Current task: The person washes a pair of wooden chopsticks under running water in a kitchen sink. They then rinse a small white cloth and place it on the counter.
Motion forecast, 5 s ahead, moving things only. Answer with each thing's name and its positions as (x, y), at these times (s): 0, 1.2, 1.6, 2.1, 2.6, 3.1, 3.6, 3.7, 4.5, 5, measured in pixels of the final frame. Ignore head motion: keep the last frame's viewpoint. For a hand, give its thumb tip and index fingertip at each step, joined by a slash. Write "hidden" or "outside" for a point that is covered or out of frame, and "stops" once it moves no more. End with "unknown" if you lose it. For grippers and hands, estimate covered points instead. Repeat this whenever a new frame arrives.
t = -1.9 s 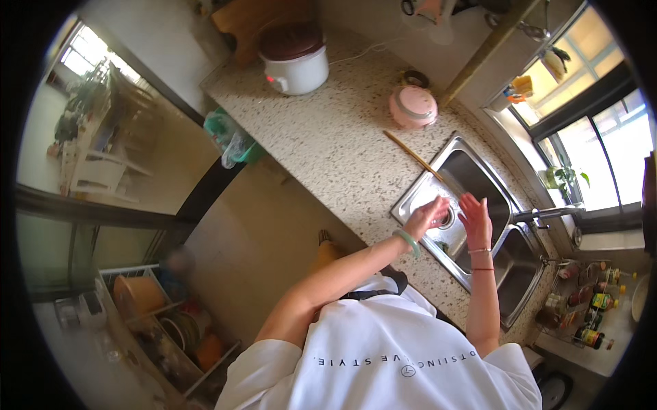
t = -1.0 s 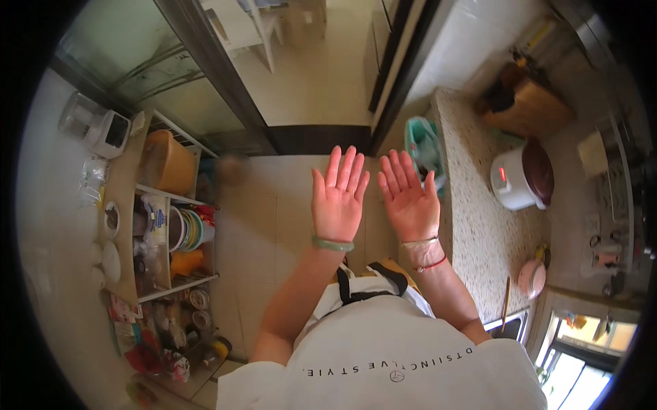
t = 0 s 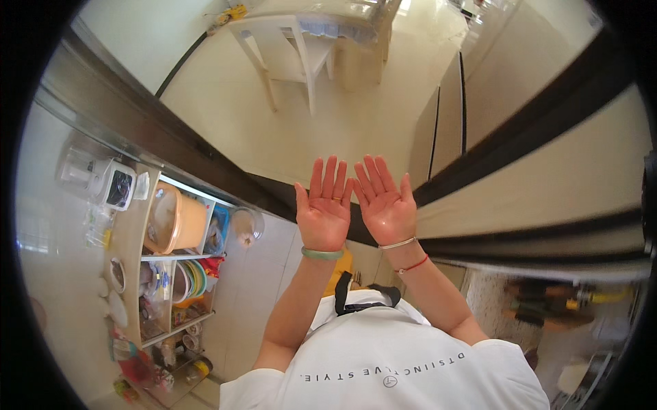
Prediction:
right hand: (408, 173)/(378, 157) (235, 36)/(220, 44) (205, 42)/(194, 49) unknown

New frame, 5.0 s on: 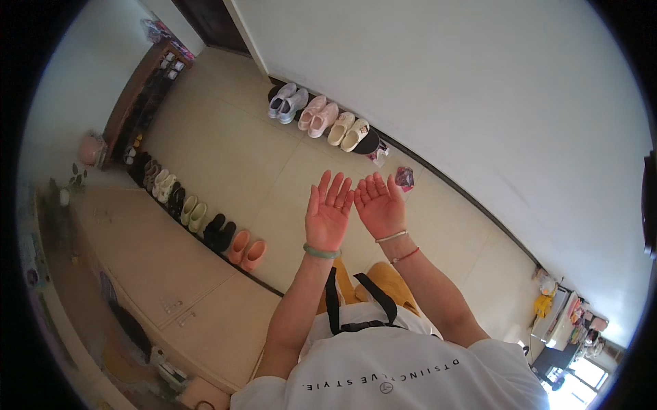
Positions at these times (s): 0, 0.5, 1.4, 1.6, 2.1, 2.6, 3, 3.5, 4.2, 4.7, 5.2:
left hand: (312, 189)/(329, 174) (316, 145)/(331, 136) (345, 110)/(364, 110) (340, 109)/(360, 109) (312, 98)/(335, 96) (311, 104)/(332, 101) (311, 103)/(333, 101) (310, 106)/(332, 104) (314, 107)/(334, 105) stops
right hand: (393, 178)/(377, 175) (381, 140)/(366, 137) (403, 148)/(390, 133) (399, 150)/(387, 134) (387, 137)/(371, 119) (382, 136)/(365, 120) (381, 137)/(365, 121) stops

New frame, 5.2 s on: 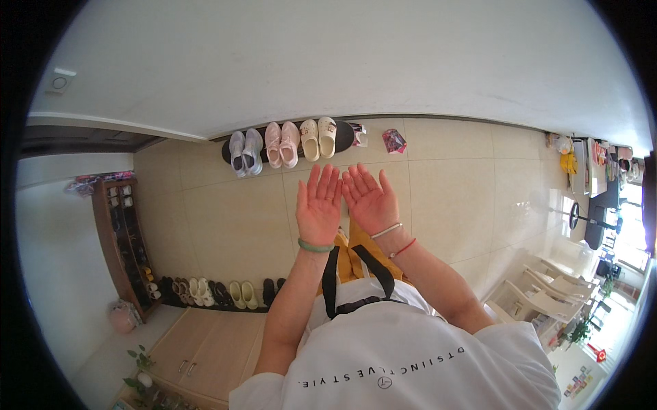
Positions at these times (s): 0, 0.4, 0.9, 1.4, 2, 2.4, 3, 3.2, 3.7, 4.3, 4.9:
left hand: (300, 183)/(318, 166) (339, 182)/(369, 159) (552, 260)/(561, 259) (562, 325)/(562, 330) (515, 382)/(508, 388) (489, 403)/(481, 408) outside outside outside outside outside
right hand: (383, 172)/(360, 166) (455, 197)/(429, 170) (545, 307)/(557, 288) unknown

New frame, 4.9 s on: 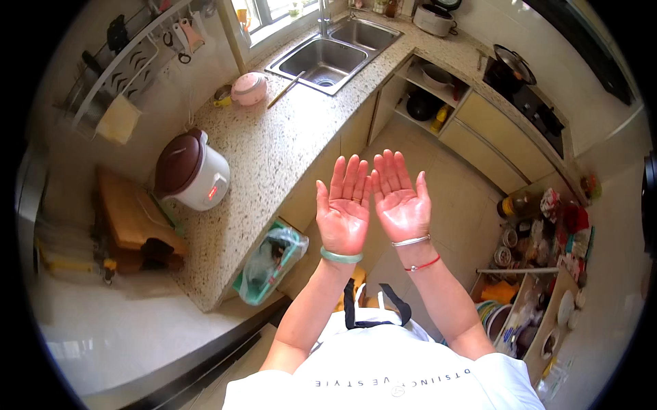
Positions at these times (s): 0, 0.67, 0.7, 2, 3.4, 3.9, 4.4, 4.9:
pair of wooden chopsticks: (285, 90) (285, 90) (285, 90) (285, 90) (285, 90) (285, 90) (286, 91) (329, 55)
left hand: (319, 182)/(342, 158) (327, 53)/(337, 44) (326, 52)/(335, 42) (316, 36)/(317, 32) (330, 47)/(322, 47) (337, 55)/(333, 51) (289, 95)/(288, 94) (325, 57)/(332, 59)
right hand: (425, 170)/(398, 152) (381, 46)/(369, 39) (378, 44)/(367, 37) (329, 24)/(325, 27) (324, 41)/(317, 53) (323, 51)/(328, 52) (318, 47)/(322, 48) (317, 55)/(315, 63)

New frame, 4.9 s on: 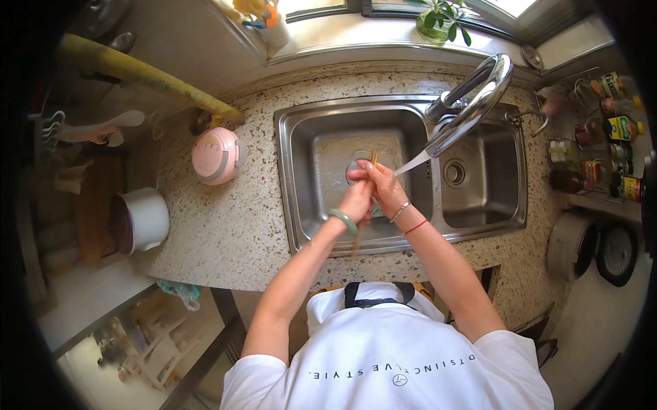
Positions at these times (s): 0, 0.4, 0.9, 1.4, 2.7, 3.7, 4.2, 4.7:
pair of wooden chopsticks: (364, 203) (386, 212) (383, 209) (375, 211) (382, 203) (380, 188) (383, 191) (383, 203)
left hand: (374, 179)/(375, 195) (393, 177)/(389, 193) (391, 174)/(389, 187) (381, 173)/(382, 182) (381, 182)/(383, 195) (377, 172)/(388, 185) (385, 179)/(386, 198) (388, 190)/(387, 205)
right hand: (370, 160)/(359, 164) (396, 152)/(386, 166) (390, 160)/(376, 169) (383, 163)/(372, 171) (397, 158)/(384, 165) (381, 164)/(378, 167) (385, 153)/(379, 161) (391, 147)/(383, 158)

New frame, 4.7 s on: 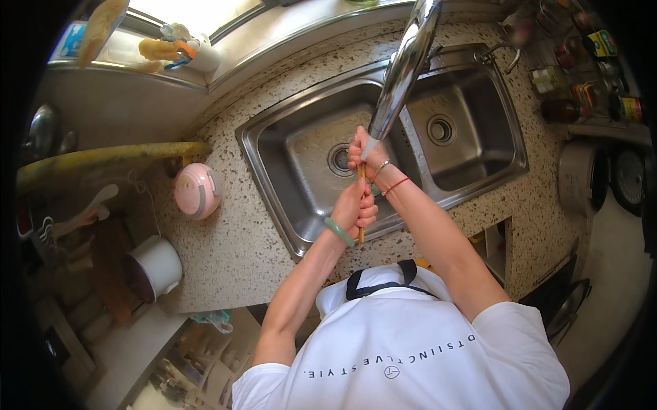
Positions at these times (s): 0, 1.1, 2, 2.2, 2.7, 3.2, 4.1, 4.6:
pair of wooden chopsticks: (361, 190) (363, 189) (330, 192) (322, 187) (257, 181) (244, 188) stops
small greenish-white cloth: (375, 191) (375, 191) (374, 190) (367, 174) (353, 159) (363, 159) (340, 163) (340, 158)
left hand: (362, 175)/(365, 191) (363, 193)/(366, 206) (331, 188)/(341, 190) (325, 186)/(330, 185) (258, 191)/(255, 182) (304, 172)/(298, 159) (329, 145)/(339, 158) (321, 143)/(333, 147)
right hand: (358, 127)/(353, 141) (360, 135)/(360, 142) (382, 189)/(386, 183) (365, 168)/(369, 168) (353, 156)/(357, 155) (366, 165)/(364, 148) (334, 162)/(336, 161) (352, 159)/(351, 153)

